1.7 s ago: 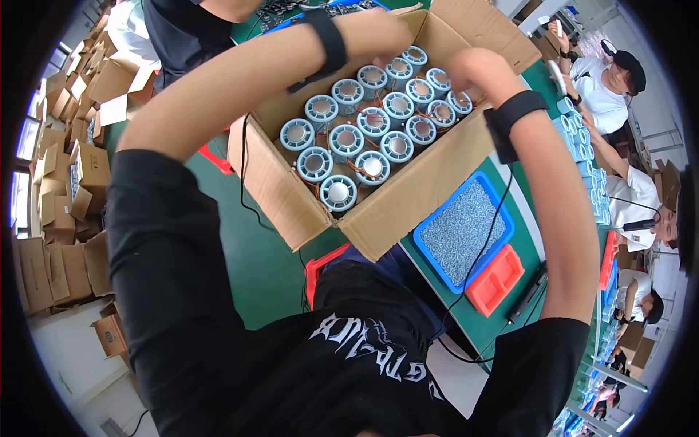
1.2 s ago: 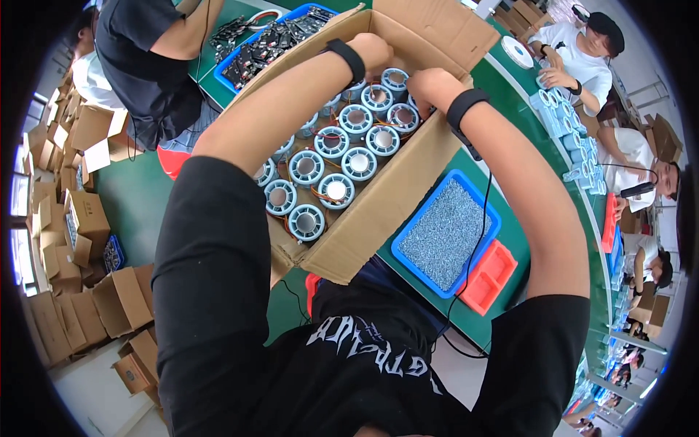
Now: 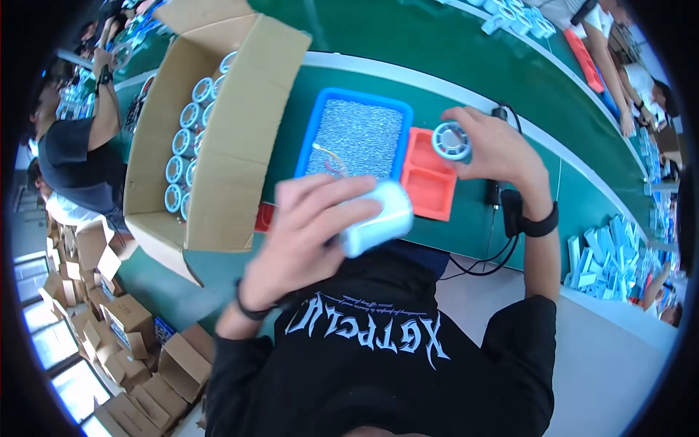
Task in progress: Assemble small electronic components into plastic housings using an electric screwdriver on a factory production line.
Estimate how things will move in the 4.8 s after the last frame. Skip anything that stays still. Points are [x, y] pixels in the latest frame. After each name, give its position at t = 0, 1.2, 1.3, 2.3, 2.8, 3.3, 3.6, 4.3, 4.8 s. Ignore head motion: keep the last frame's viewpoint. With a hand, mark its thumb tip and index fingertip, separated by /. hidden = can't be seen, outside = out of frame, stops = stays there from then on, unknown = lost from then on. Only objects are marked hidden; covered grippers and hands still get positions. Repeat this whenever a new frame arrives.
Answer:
light blue cylindrical motor housing: [452, 141] [438, 151] [438, 150] [446, 148] stops
light blue cylindrical motor housing: [375, 217] [430, 189] [430, 190] [423, 192] stops
left hand: [340, 233]/[377, 211] [414, 216]/[417, 192] [415, 216]/[419, 189] [411, 217]/[417, 178] stops
right hand: [462, 164]/[445, 119] [439, 179]/[436, 137] [439, 179]/[436, 137] [609, 222]/[619, 235] [586, 259]/[595, 266] [599, 224]/[600, 236] [592, 245]/[596, 254] [564, 239]/[582, 243] [575, 247]/[591, 251]

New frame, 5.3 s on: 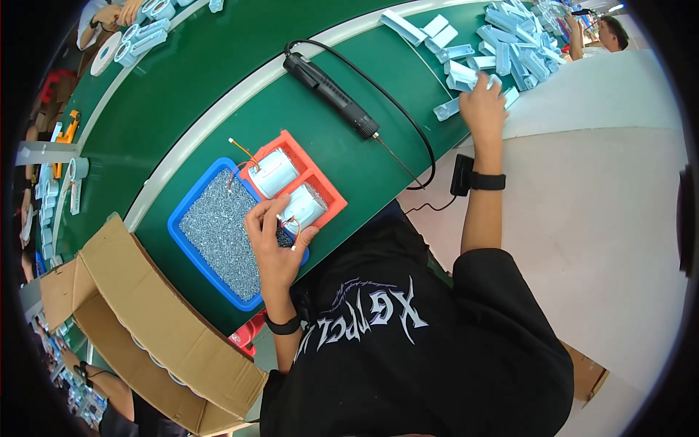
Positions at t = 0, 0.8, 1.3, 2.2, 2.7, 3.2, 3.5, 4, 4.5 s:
light blue cylindrical motor housing: [273, 173] [273, 173] [273, 173] [273, 173] [273, 173] [267, 177] [276, 183] [270, 186] [265, 187]
light blue plastic handle shell: hidden hidden [319, 106] [302, 92] [252, 153] [257, 152] [260, 155] [273, 184] [258, 186]
light blue plastic handle shell: hidden hidden [351, 131] [274, 160] [274, 160] [274, 160] [274, 160] [274, 160] hidden
left hand: [317, 228]/[286, 198] [317, 224]/[292, 194] [275, 213]/[247, 189] [274, 165]/[276, 157] [282, 168]/[279, 156] [278, 174]/[257, 156] [291, 187]/[259, 161] stops
right hand: [463, 91]/[475, 79] [454, 118]/[447, 98] [332, 117]/[325, 85] [326, 95]/[312, 70] [299, 163]/[273, 114] [287, 160]/[269, 126] [287, 172]/[278, 151] [296, 181]/[276, 161] [294, 179]/[275, 160]

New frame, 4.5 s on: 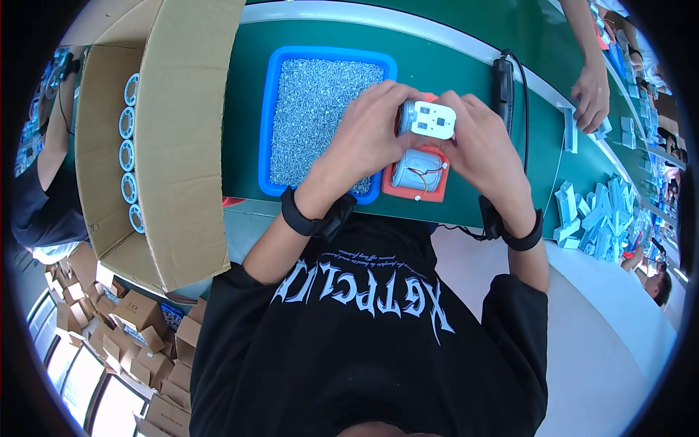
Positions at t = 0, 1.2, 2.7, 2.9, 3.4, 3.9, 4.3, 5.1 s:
light blue cylindrical motor housing: [407, 118] [422, 122] stops
light blue plastic handle shell: [429, 119] [454, 127] stops
light blue plastic handle shell: hidden [495, 131] [477, 204] [474, 202] [440, 180] [430, 185] [435, 180] [445, 181]
black electric screwdriver: [503, 98] [503, 98] [503, 98] [503, 98] [503, 98] [503, 98] [503, 98] [614, 195]
left hand: [415, 137]/[421, 101] [414, 181]/[429, 172] [422, 177]/[429, 170] [420, 180]/[428, 172] [410, 188]/[417, 151] [411, 194]/[417, 156] [412, 190]/[417, 149] [353, 169]/[354, 162]
right hand: [432, 139]/[441, 112] [483, 138]/[497, 112] [446, 200]/[468, 174] [440, 200]/[459, 172] [432, 188]/[432, 164] [433, 187]/[428, 162] [429, 184]/[423, 162] [626, 197]/[624, 152]

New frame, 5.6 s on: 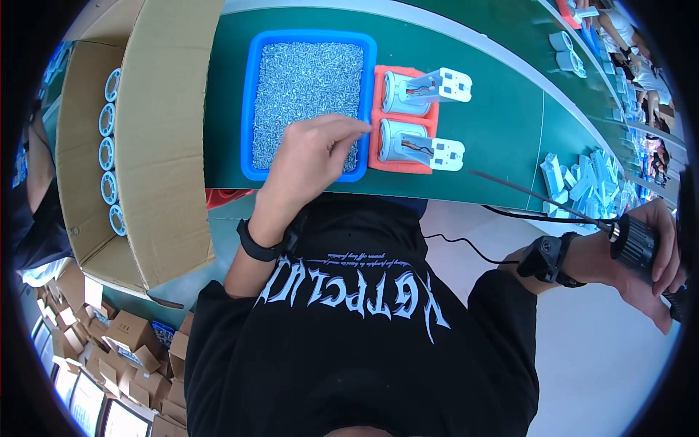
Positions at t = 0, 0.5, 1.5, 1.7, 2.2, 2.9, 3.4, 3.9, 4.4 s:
light blue plastic handle shell: [434, 152] [441, 157] [443, 160] [445, 163] [442, 158] [440, 160] [435, 154] stops
black electric screwdriver: [653, 260] [644, 249] [618, 217] [617, 218] [613, 219] [607, 229] [586, 237] [566, 212] [568, 219]
left hand: [359, 138]/[364, 131] [406, 156]/[410, 145] [411, 155]/[420, 145] [413, 160]/[421, 153] [406, 155]/[424, 147] [404, 156]/[418, 151] [374, 139]/[371, 128] [339, 140]/[341, 136] [402, 152]/[402, 148]

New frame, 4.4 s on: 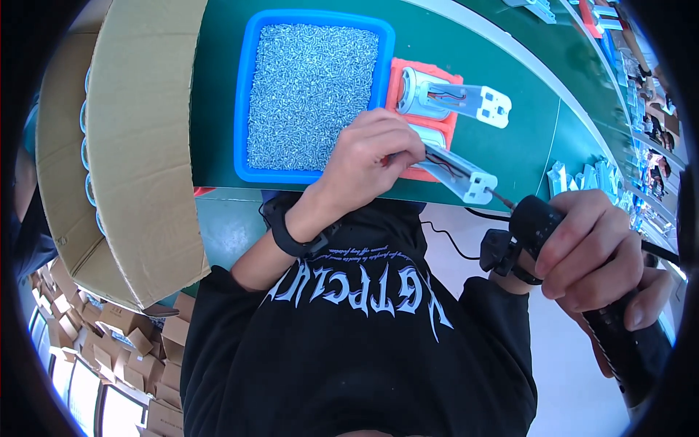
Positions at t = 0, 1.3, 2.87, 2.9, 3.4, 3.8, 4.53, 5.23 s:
light blue plastic handle shell: [461, 176] [461, 176] [459, 168] [458, 168] [463, 160] [464, 160] [461, 171] [466, 175]
black electric screwdriver: [585, 282] [620, 273] [597, 261] [596, 262] [603, 248] [609, 237] [613, 267] [607, 271]
left hand: [414, 158]/[416, 155] [425, 167]/[436, 158] [409, 148]/[412, 143] [408, 149]/[410, 143] [412, 150]/[412, 143] [415, 151]/[416, 142] [419, 158]/[419, 150] [404, 151]/[403, 138]
right hand: [583, 371]/[622, 327] [626, 367]/[654, 313] [598, 370]/[639, 322] [600, 371]/[643, 324] [606, 357]/[650, 311] [620, 349]/[655, 305] [624, 360]/[657, 318] [620, 363]/[650, 329]

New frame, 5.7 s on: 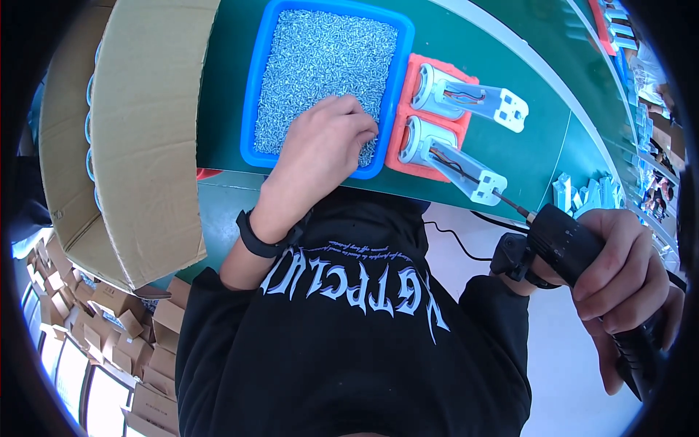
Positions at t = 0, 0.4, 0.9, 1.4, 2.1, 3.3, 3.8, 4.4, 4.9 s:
light blue plastic handle shell: [488, 104] [488, 104] [488, 104] [453, 101] [460, 114] [463, 117] [463, 117] [464, 123] [457, 114]
light blue plastic handle shell: [470, 175] [470, 175] [442, 172] [436, 164] stops
black electric screwdriver: [597, 284] [586, 291] [585, 278] [623, 256] [652, 235] [634, 210] [634, 198] [630, 182] [647, 225]
left hand: [364, 137]/[364, 132] [381, 133]/[381, 133] [398, 146]/[398, 140] [402, 105]/[410, 94] [430, 103]/[442, 95] [346, 120]/[342, 118] [359, 96]/[357, 92] [410, 96]/[417, 87] [406, 95]/[413, 86]
right hand: [590, 385]/[605, 327] [578, 404]/[633, 372] [582, 398]/[647, 359] unknown

